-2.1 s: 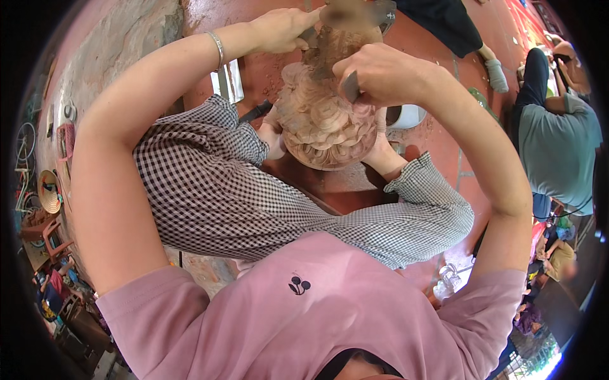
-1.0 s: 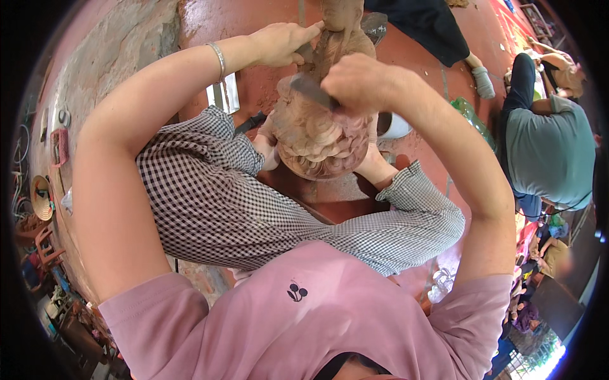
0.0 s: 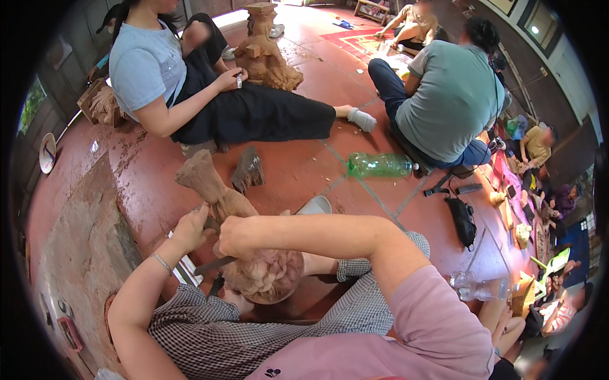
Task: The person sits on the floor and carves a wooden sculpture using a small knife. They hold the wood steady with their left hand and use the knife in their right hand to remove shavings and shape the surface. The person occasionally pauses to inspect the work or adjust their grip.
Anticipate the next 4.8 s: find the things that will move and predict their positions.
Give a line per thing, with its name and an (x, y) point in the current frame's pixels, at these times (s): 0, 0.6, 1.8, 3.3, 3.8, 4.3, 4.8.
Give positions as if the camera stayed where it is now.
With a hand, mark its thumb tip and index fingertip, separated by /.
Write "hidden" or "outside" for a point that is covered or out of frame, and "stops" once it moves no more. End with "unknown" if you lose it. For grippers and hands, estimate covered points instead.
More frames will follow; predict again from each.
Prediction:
carved wooden sculpture: (243, 220) (242, 230) (242, 229) (240, 232) (240, 236) (242, 239) (247, 242)
small flat metal carving knife: (215, 264) (219, 256) (227, 255) (209, 243) (209, 246) (265, 268) (322, 285)
right hand: (245, 253)/(243, 252) (253, 256)/(241, 246) (255, 256)/(250, 251) (243, 252)/(232, 244) (244, 253)/(235, 246) (232, 245)/(231, 239) (293, 280)/(295, 278)

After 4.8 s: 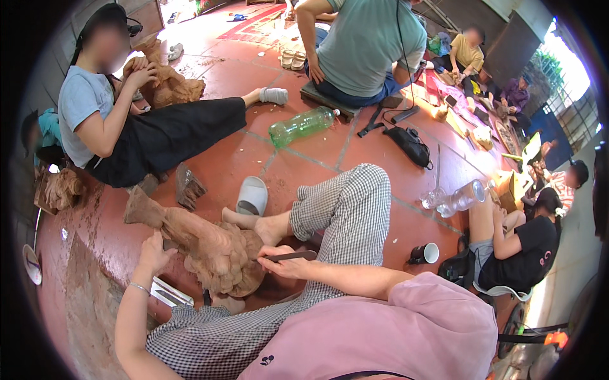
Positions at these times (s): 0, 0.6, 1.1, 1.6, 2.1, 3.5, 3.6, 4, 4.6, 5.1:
carved wooden sculpture: (205, 245) (207, 247) (205, 254) (206, 252) (198, 252) (192, 246) stops
small flat metal carving knife: (288, 256) (287, 253) (286, 246) (287, 250) (275, 234) (243, 289) (240, 293) (223, 289) (228, 288) (234, 289)
left hand: (172, 252)/(158, 227) (180, 255)/(164, 229) (172, 251)/(146, 221) (140, 251)/(130, 232) (132, 250)/(116, 230) (247, 295)/(233, 270) (251, 293)/(232, 274) (230, 270)/(229, 269) (230, 269)/(230, 268) (233, 267)/(233, 264)
right hand: (260, 263)/(261, 260) (261, 256)/(261, 254) (259, 249)/(258, 246) (256, 250)/(256, 251) (243, 235)/(243, 240) (236, 276)/(235, 271) (239, 279)/(236, 275) (234, 289)/(230, 250) stops

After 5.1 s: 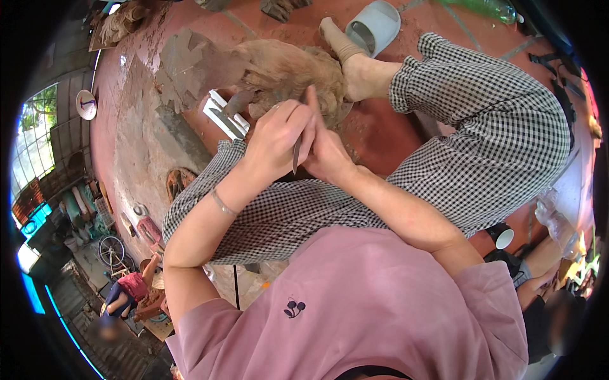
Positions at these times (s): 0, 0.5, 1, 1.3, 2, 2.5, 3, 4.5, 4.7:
small flat metal carving knife: (297, 152) (291, 148) (270, 157) (266, 146) (257, 140) (237, 138) (230, 144) (249, 127) (230, 125)
left hand: (309, 120)/(310, 117) (308, 120)/(308, 119) (289, 126)/(291, 124) (291, 121)/(290, 120) (280, 118)/(282, 117) (268, 121)/(266, 115) (258, 121)/(260, 114) (275, 114)/(276, 108) (259, 111)/(263, 104)
right hand: (295, 145)/(318, 87) (297, 145)/(322, 88) (289, 154)/(302, 93) (289, 150)/(308, 91) (285, 151)/(302, 90) (281, 150)/(291, 90) (282, 148)/(284, 91) (284, 139)/(309, 84) (283, 143)/(293, 83)

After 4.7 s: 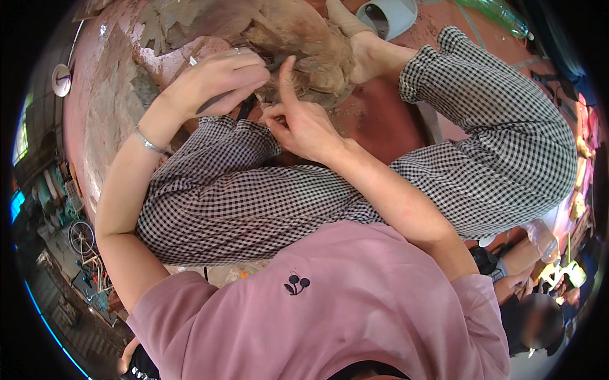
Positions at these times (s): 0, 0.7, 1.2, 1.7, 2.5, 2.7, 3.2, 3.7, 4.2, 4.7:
carved wooden sculpture: (271, 33) (271, 33) (271, 33) (271, 33) (271, 33) (271, 33) (276, 54) (267, 24) (269, 21) (277, 31)
small flat metal carving knife: (215, 101) (354, 93) hidden hidden hidden hidden hidden (324, 90) (378, 88) (406, 87)
left hand: (251, 86)/(257, 78) (305, 123)/(314, 99) (301, 104)/(287, 81) (272, 101)/(260, 99) (276, 102)/(264, 99) (262, 98)/(251, 96) (229, 50)/(224, 35) outside outside outside
right hand: (273, 124)/(293, 57) (328, 76)/(333, 74) (328, 67)/(318, 62) (301, 67)/(308, 68) (306, 73)/(312, 69) (291, 70)/(295, 67) (311, 76)/(308, 72) (313, 100)/(316, 91) (342, 99)/(347, 96) (373, 88)/(383, 87)

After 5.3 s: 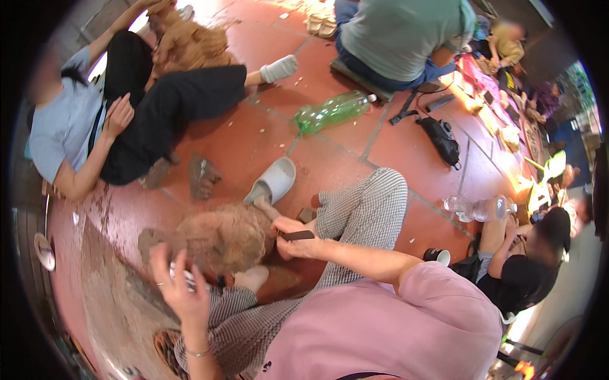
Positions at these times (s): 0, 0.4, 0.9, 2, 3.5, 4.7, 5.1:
small flat metal carving knife: (298, 236) (277, 278) (237, 289) (223, 292) hidden hidden hidden
left hand: (189, 268)/(181, 252) (285, 270)/(265, 261) (239, 269)/(238, 270) (229, 272)/(223, 272) (237, 244)/(235, 244) (241, 277)/(236, 271) (241, 269)/(238, 263)
right hand: (278, 237)/(278, 234) (271, 263)/(265, 257) (255, 283)/(237, 245) (244, 285)/(228, 245) (249, 259)/(239, 228) (256, 281)/(239, 245) (255, 274)/(242, 236)

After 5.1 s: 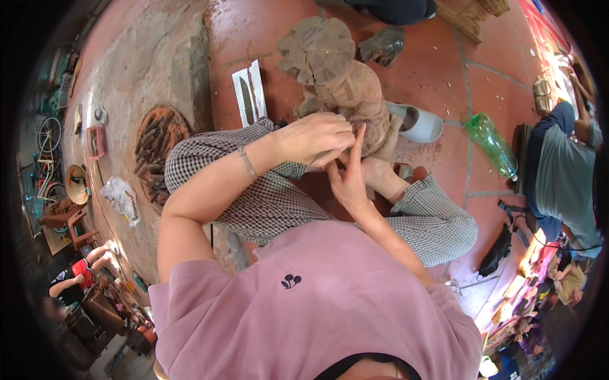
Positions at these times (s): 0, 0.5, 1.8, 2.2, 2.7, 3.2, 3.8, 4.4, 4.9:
small flat metal carving knife: hidden hidden (189, 88) (196, 83) (201, 82) hidden hidden (276, 141) (316, 163)
left hand: (338, 151)/(343, 144) (336, 149)/(343, 139) (219, 83)/(228, 92) (222, 78)/(230, 90) (228, 79)/(231, 90) (234, 67)/(239, 77) (236, 73)/(241, 83) (310, 143)/(308, 149) (338, 152)/(339, 147)
right hand: (331, 163)/(366, 127) (329, 156)/(365, 120) (361, 104)/(364, 100) (357, 106)/(361, 103) (357, 81)/(363, 81) (344, 118)/(353, 116) (385, 131)/(394, 134) (411, 162)/(409, 165) (330, 164)/(363, 127)

